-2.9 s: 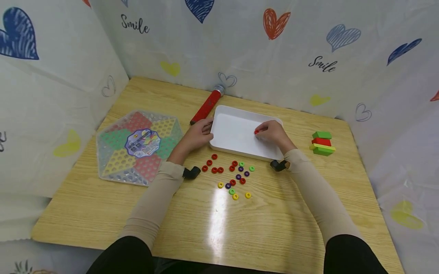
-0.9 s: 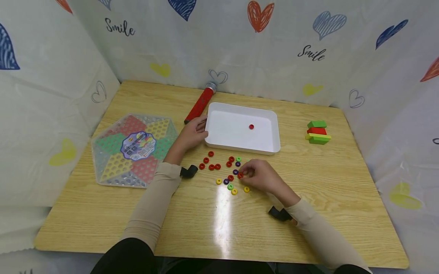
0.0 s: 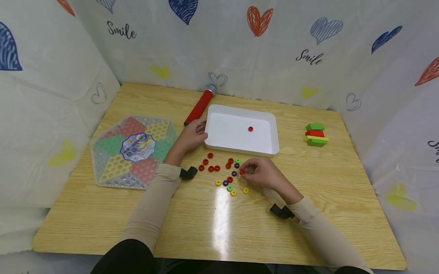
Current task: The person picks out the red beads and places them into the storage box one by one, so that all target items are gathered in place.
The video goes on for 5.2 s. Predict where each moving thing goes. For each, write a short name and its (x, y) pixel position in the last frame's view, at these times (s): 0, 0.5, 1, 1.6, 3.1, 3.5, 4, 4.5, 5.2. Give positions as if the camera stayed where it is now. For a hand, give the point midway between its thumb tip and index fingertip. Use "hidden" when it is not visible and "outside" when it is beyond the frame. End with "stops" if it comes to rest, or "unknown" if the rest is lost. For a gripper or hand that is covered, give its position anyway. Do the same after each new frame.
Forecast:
red bead: (242, 172) (245, 160) (250, 140) (252, 139) hidden (252, 140) stops
red bead: (230, 180) (230, 180) (230, 180) (230, 180) (230, 180) (230, 180) (230, 180) (229, 181) (232, 164)
right hand: (240, 175) (243, 164) (248, 142) (250, 141) (244, 149) (231, 171) (227, 181) (225, 184) (230, 167)

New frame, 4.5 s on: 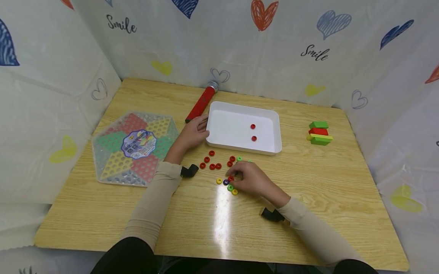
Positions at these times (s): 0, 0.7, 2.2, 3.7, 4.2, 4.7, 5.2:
red bead: (230, 179) (234, 162) (242, 137) stops
right hand: (227, 182) (232, 166) (240, 139) (230, 161) (227, 165) stops

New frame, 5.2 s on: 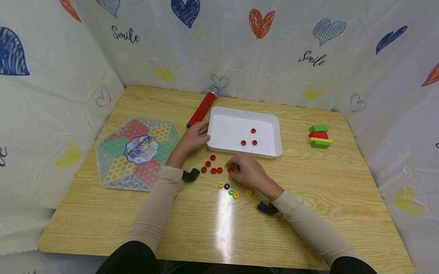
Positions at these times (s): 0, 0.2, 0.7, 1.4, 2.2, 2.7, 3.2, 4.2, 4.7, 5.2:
red bead: (230, 170) (230, 170) (232, 162) (242, 136) stops
right hand: (227, 172) (227, 172) (229, 164) (240, 136) (244, 135) (241, 136) (236, 150) (232, 163) stops

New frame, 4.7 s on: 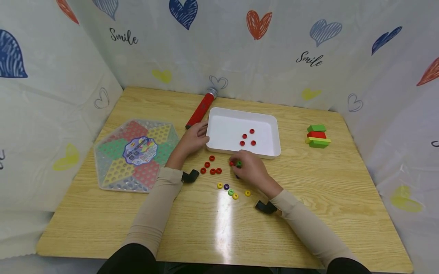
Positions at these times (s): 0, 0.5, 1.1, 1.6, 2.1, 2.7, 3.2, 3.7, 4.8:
red bead: (232, 164) (232, 163) (234, 153) (236, 141) (234, 139) (226, 149) stops
red bead: (218, 171) (218, 171) (218, 171) (218, 171) (218, 171) (218, 171) (218, 171) (218, 171) (222, 159)
right hand: (229, 166) (229, 166) (232, 156) (233, 143) (232, 141) (232, 141) (224, 159) (217, 171) (219, 161)

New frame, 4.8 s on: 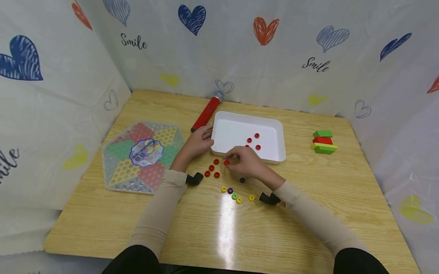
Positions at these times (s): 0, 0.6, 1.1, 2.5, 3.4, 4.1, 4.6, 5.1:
red bead: (226, 162) (235, 140) (239, 128) (234, 133) stops
red bead: (217, 175) (217, 175) (217, 175) (217, 175) (217, 175) (218, 174) (217, 175) (227, 153)
right hand: (223, 164) (231, 141) (235, 128) (232, 128) (217, 160) (212, 176) (212, 177) (222, 155)

